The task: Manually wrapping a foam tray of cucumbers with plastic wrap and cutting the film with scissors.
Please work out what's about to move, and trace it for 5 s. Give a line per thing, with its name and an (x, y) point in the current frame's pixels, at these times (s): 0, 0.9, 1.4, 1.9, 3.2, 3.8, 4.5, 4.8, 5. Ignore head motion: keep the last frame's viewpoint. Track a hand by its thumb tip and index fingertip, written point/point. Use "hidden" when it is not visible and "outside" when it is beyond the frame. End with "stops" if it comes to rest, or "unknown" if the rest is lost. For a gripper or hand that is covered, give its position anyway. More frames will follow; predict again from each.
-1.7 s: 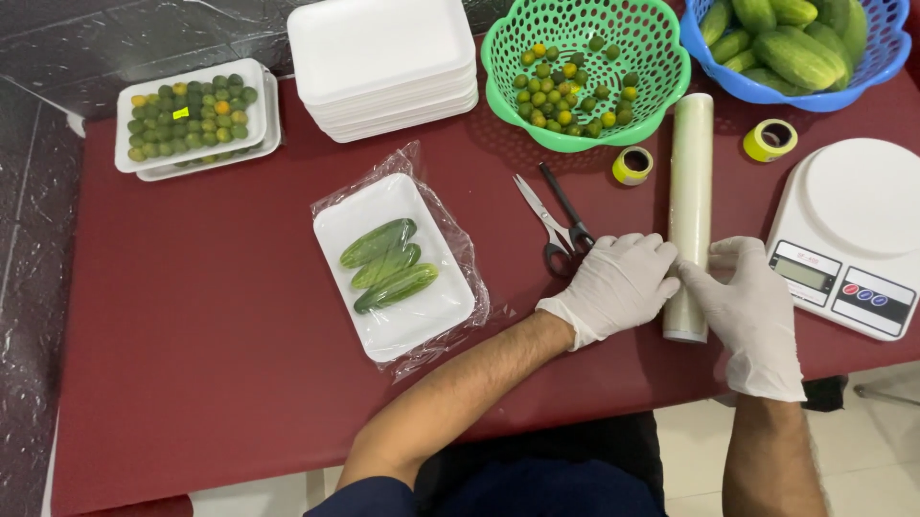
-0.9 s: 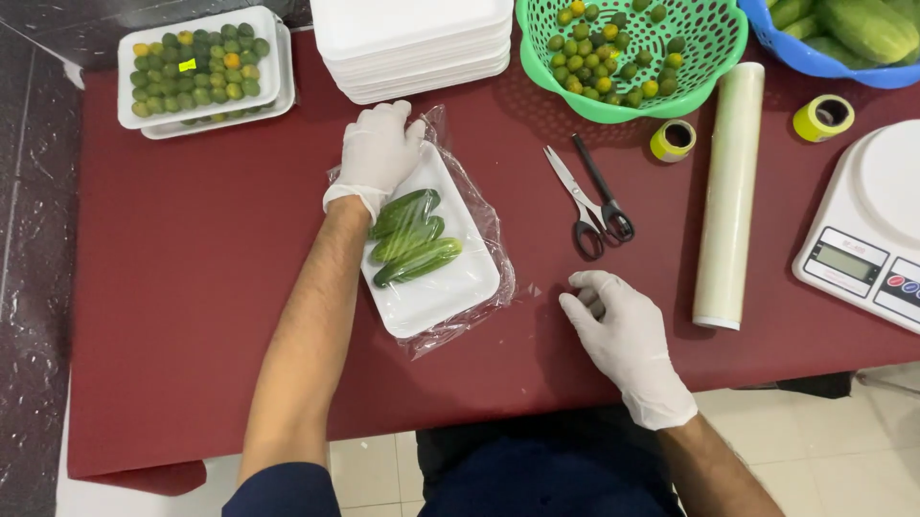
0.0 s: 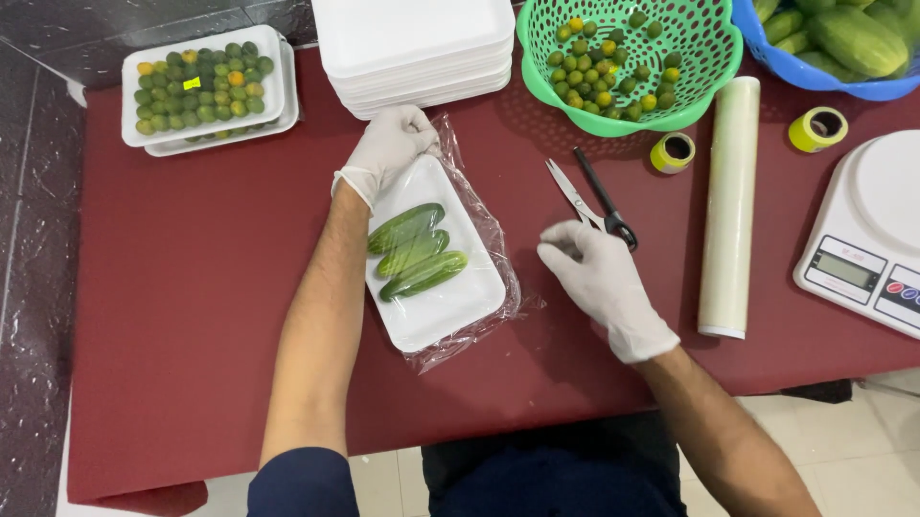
right hand: (543, 252)/(541, 239) (449, 174)/(456, 168) (454, 169)/(456, 167) (463, 169)/(460, 173) (477, 214)/(470, 203) (474, 238)/(466, 232) (488, 243)/(480, 244) (492, 252)/(488, 244) (502, 259)/(492, 246)

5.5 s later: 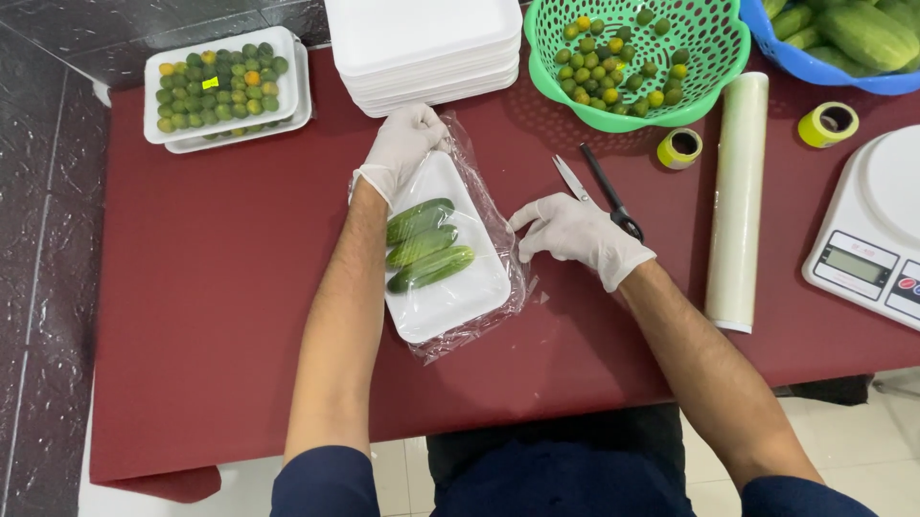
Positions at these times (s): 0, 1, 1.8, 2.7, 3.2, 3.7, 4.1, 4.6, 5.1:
left hand: (449, 134)/(449, 136) (450, 133)/(451, 136) (448, 132)/(449, 134) (448, 135)/(450, 137) (449, 132)/(451, 134) (441, 123)/(443, 112) (439, 121)/(448, 115) (445, 123)/(453, 114) (448, 110)/(461, 107)
right hand: (521, 254)/(507, 233) (505, 237)/(505, 239) (508, 276)/(505, 259) (519, 295)/(514, 279) (526, 300)/(521, 283) (530, 295)/(531, 272) (530, 295)/(530, 275) stops

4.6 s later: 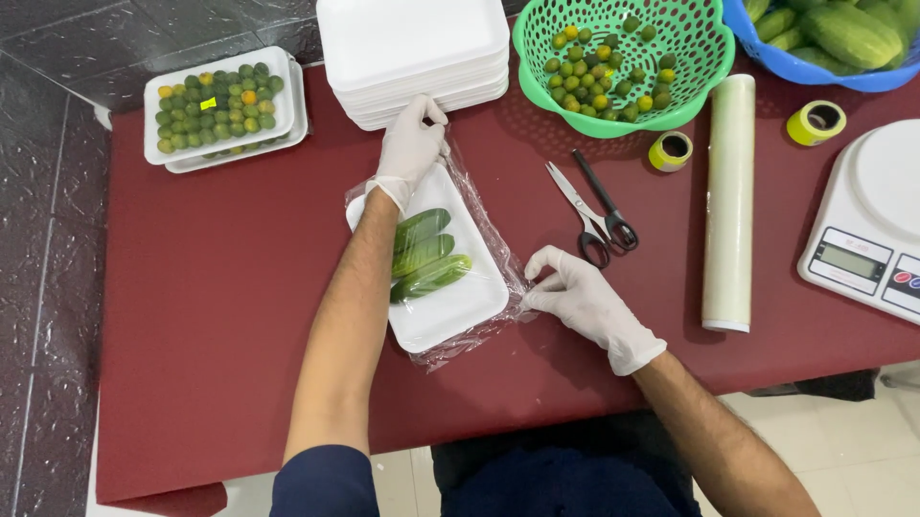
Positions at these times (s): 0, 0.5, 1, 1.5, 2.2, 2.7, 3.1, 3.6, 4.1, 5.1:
foam tray of cucumbers with plastic wrap: (427, 257) (428, 256) (427, 257) (427, 257) (428, 261) (433, 266) (449, 272) (473, 277) (485, 281) (483, 287)
black-handled scissors: (589, 218) (589, 218) (589, 218) (589, 218) (589, 218) (589, 218) (590, 205) (576, 200) (490, 194) (490, 194)
left hand: (438, 135)/(446, 126) (440, 123)/(453, 119) (454, 153)/(464, 146) (446, 159)/(464, 145) (418, 168)/(438, 150) (401, 174)/(422, 155) (404, 180)/(421, 164) (411, 199)/(424, 175) (399, 216)/(412, 193) (386, 244)/(392, 223)
right hand: (529, 302)/(520, 283) (529, 303)/(519, 284) (528, 300)/(519, 292) (526, 304)/(516, 295) (531, 284)/(527, 275) (532, 262)/(533, 258) (547, 247)/(546, 250) (574, 229)/(566, 238) (567, 219)/(565, 216) (565, 209)/(546, 203)

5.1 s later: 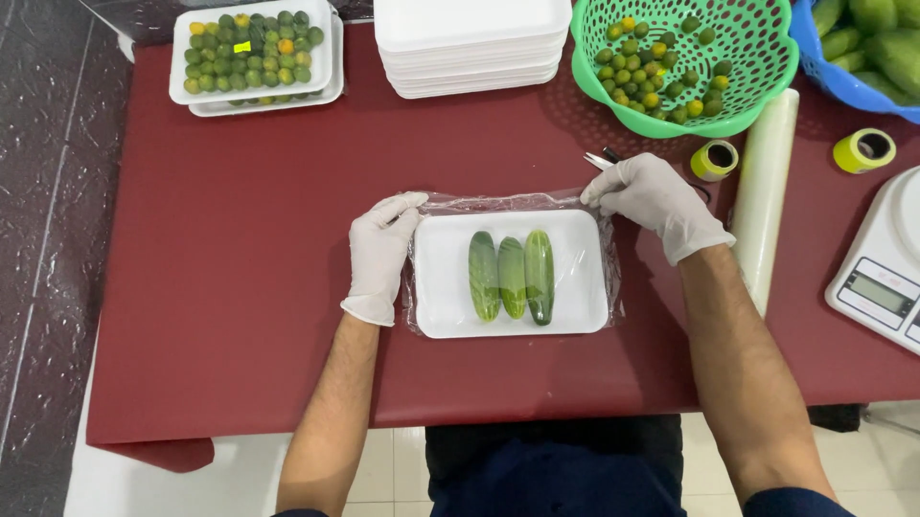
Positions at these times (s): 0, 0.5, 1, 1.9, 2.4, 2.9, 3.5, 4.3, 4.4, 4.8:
right hand: (603, 206)/(583, 198) (614, 193)/(583, 196) (631, 189)/(605, 183) (608, 217)/(609, 216) (598, 218)/(611, 203) (605, 208)/(597, 194) (621, 192)/(607, 183) (592, 214)/(585, 197) stops

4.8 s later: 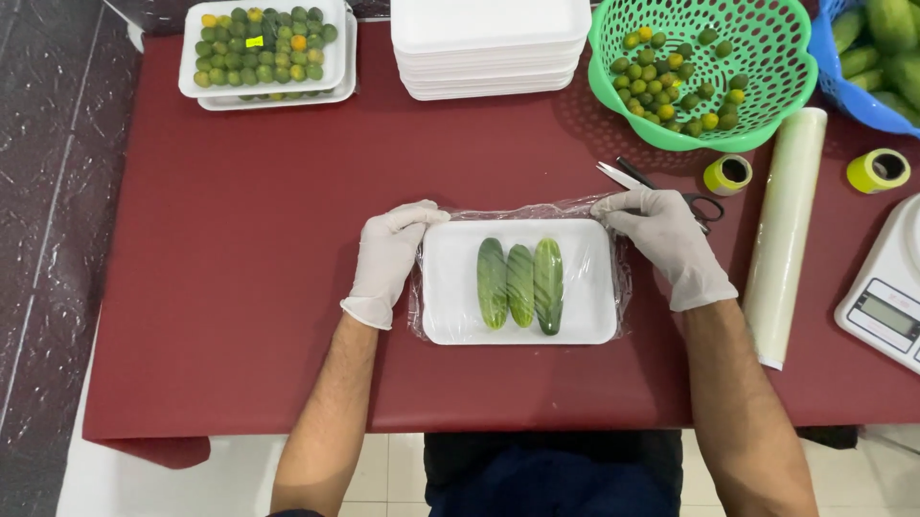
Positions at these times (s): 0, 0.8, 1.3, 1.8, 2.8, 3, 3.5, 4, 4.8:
left hand: (427, 227)/(444, 217) (436, 226)/(450, 209) (431, 230)/(445, 204) (431, 232)/(445, 212) (422, 230)/(437, 205) (424, 231)/(437, 200) (420, 230)/(429, 195) (434, 232)/(424, 201) (433, 247)/(420, 209)
right hand: (602, 222)/(590, 208) (598, 225)/(591, 210) (601, 223)/(590, 205) (604, 220)/(591, 208) (596, 230)/(591, 199) (594, 229)/(589, 196) (591, 227)/(587, 195) (596, 235)/(594, 201) (592, 244)/(591, 216)

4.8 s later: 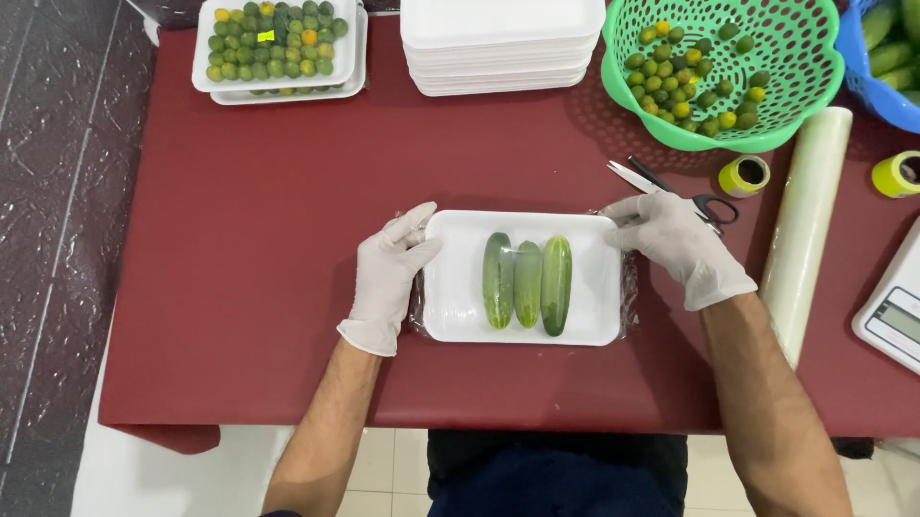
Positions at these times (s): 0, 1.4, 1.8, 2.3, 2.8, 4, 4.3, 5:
foam tray of cucumbers with plastic wrap: (523, 279) (513, 289) (512, 292) (512, 295) (511, 294) (517, 277) (523, 274) (538, 268)
left hand: (440, 244)/(427, 206) (436, 245)/(419, 215) (436, 247)/(424, 228) (428, 252)/(420, 239) (429, 246)/(422, 238) (456, 207)/(456, 196) (473, 192)/(473, 181) (530, 174)/(536, 162)
right hand: (600, 246)/(600, 217) (606, 246)/(611, 268) (601, 245)/(611, 262) (596, 249)/(607, 266) (597, 250)/(606, 273) (610, 261)/(625, 287) (619, 265)/(636, 289) (598, 199)/(601, 209)

